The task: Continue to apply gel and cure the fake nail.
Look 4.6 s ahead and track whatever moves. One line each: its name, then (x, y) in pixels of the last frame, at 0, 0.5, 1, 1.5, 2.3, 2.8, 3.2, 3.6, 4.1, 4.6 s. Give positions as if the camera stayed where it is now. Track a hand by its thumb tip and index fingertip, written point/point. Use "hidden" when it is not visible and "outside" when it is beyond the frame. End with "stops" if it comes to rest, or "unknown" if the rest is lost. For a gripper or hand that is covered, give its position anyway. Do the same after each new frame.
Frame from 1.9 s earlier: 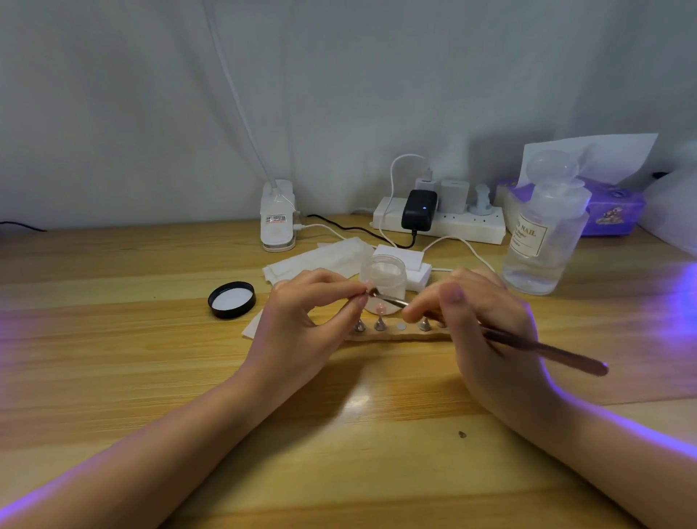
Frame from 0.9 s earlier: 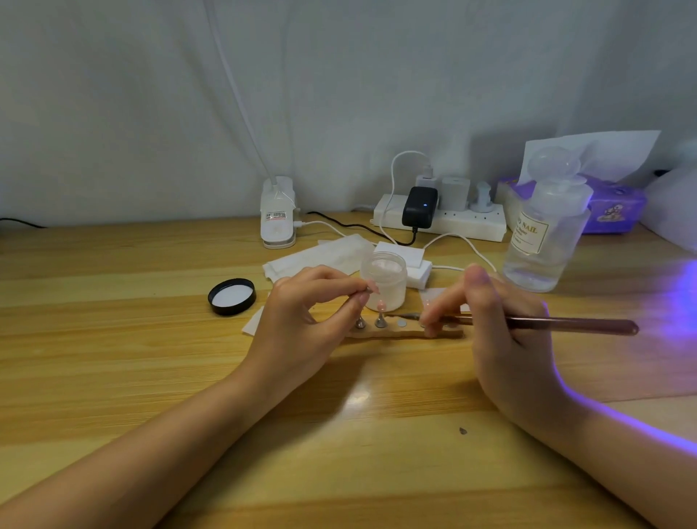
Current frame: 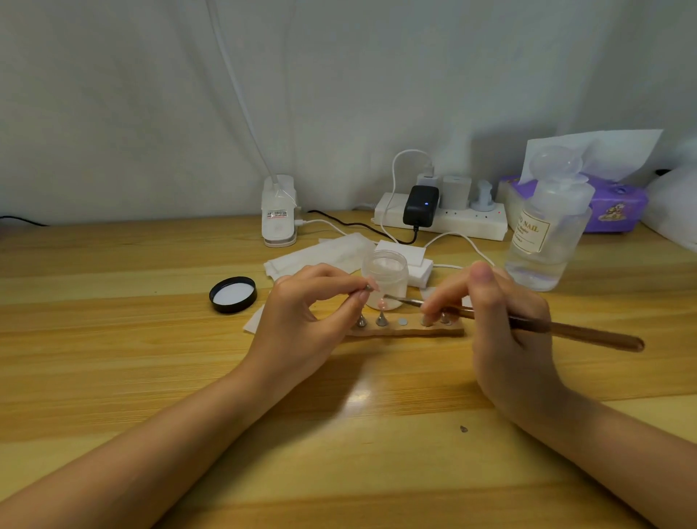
brown-handled nail brush: (516, 323) (498, 324) (484, 325) (486, 323) (506, 311) (505, 338) (498, 329) (492, 331) (505, 328) (500, 335)
right hand: (476, 265)/(424, 307) (455, 262)/(409, 294) (442, 270)/(398, 293) (449, 270)/(402, 299) (466, 262)/(422, 290) (454, 275)/(410, 320) (451, 272)/(407, 311) (433, 281)/(401, 313) (447, 276)/(411, 313) (450, 275)/(411, 312)

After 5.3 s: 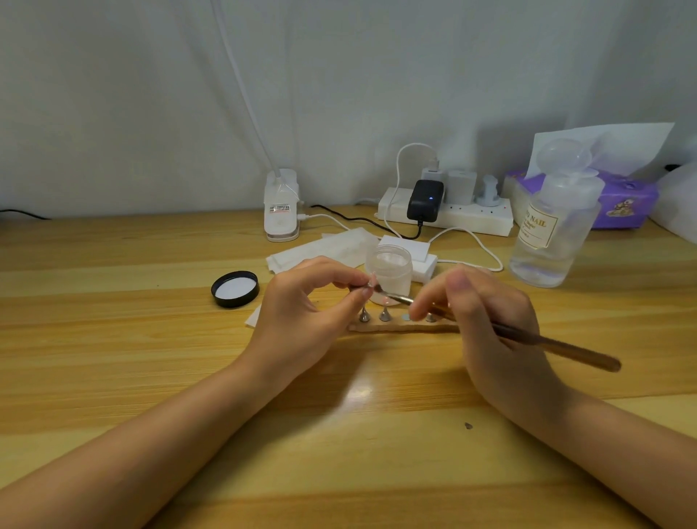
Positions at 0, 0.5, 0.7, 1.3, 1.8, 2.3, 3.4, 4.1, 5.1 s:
brown-handled nail brush: (501, 328) (511, 328) (494, 322) (495, 323) (494, 331) (503, 336) (488, 321) (509, 335) (485, 328)
right hand: (449, 269)/(412, 311) (461, 267)/(415, 313) (458, 263)/(409, 292) (445, 267)/(403, 305) (446, 271)/(404, 310) (445, 276)/(412, 319) (446, 269)/(406, 299) (460, 271)/(415, 312) (434, 274)/(404, 301)

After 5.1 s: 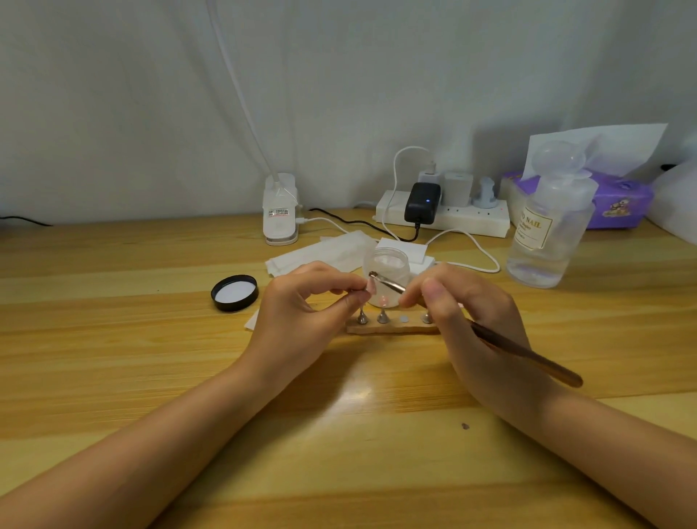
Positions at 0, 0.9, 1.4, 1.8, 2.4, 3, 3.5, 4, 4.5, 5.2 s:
brown-handled nail brush: (479, 329) (480, 326) (489, 329) (488, 326) (485, 336) (499, 330) (500, 328) (514, 328) (500, 325) (504, 325)
right hand: (428, 277)/(400, 303) (433, 271)/(396, 301) (438, 274)/(403, 317) (440, 274)/(402, 310) (429, 281)/(397, 315) (452, 270)/(409, 307) (453, 268)/(412, 299) (463, 268)/(419, 305) (452, 265)/(414, 299) (458, 266)/(418, 311)

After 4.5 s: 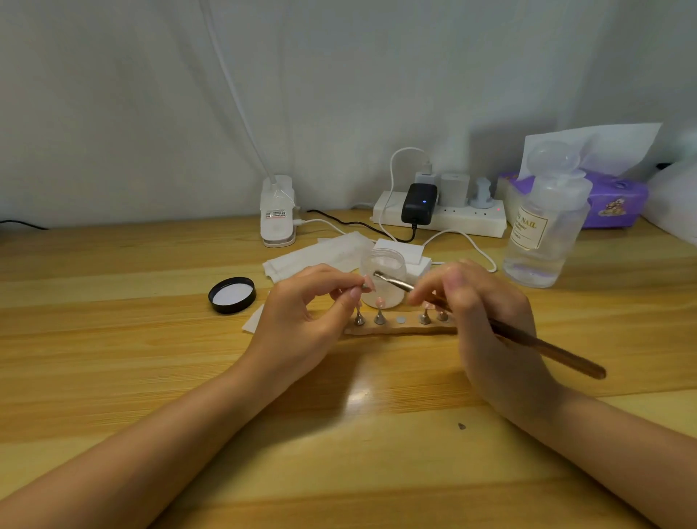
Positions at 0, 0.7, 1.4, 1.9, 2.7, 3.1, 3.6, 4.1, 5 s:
brown-handled nail brush: (494, 325) (499, 324) (476, 324) (479, 322) (476, 318) (475, 319) (488, 333) (496, 335) (501, 327)
right hand: (447, 265)/(409, 299) (453, 266)/(413, 311) (434, 270)/(395, 298) (433, 269)/(394, 300) (425, 273)/(397, 288) (428, 273)/(395, 293) (431, 278)/(400, 313) (445, 273)/(410, 313) (451, 269)/(409, 304)

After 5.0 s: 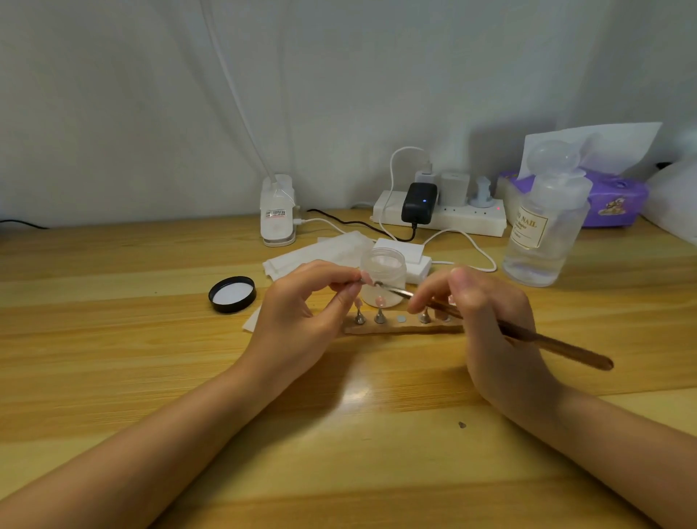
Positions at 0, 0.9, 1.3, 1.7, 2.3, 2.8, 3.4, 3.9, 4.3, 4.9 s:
brown-handled nail brush: (501, 326) (494, 315) (492, 313) (493, 308) (459, 314) (450, 316) (467, 303) (458, 311) (454, 313) (462, 314)
pink fake nail on metal peg: (366, 279) (366, 285) (365, 287) (366, 285) (376, 293) (385, 297) (410, 280) (404, 304) (402, 308) (398, 311)
left hand: (362, 286)/(374, 268) (364, 291)/(371, 272) (364, 290)/(371, 275) (364, 291)/(370, 274) (381, 302)/(384, 278) (394, 313)/(381, 283) (409, 327)/(378, 254) (392, 333)/(368, 274) (389, 334)/(370, 288) (383, 328)/(368, 288)
right hand: (451, 269)/(409, 303) (456, 262)/(409, 293) (454, 261)/(410, 292) (447, 253)/(412, 285) (382, 301)/(386, 271) (373, 312)/(386, 283) (396, 287)/(409, 274) (397, 306)/(402, 294) (396, 313)/(400, 297) (412, 308)/(409, 293)

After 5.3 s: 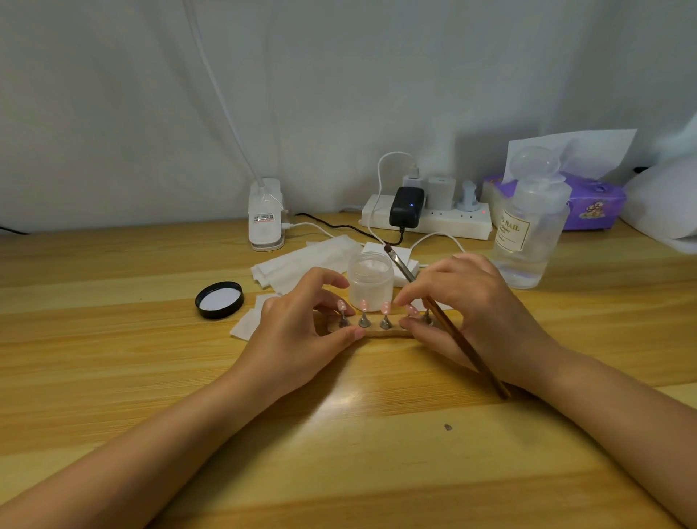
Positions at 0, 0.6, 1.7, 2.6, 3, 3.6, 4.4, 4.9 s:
brown-handled nail brush: (446, 323) (448, 324) (497, 232) (439, 194) (471, 208) (467, 319) (485, 319) (473, 319)
pink fake nail on metal peg: (412, 313) (407, 312) (345, 288) (345, 283) (346, 283) (352, 285) stops
left hand: (372, 329)/(356, 289) (372, 327)/(358, 283) (356, 295)/(362, 271) stops
right hand: (400, 320)/(392, 301) (398, 314)/(391, 296) (445, 191)/(410, 233) (392, 179)/(412, 207) (426, 189)/(439, 217) (413, 263)/(381, 291) (434, 260)/(396, 297) (425, 259)/(386, 294)

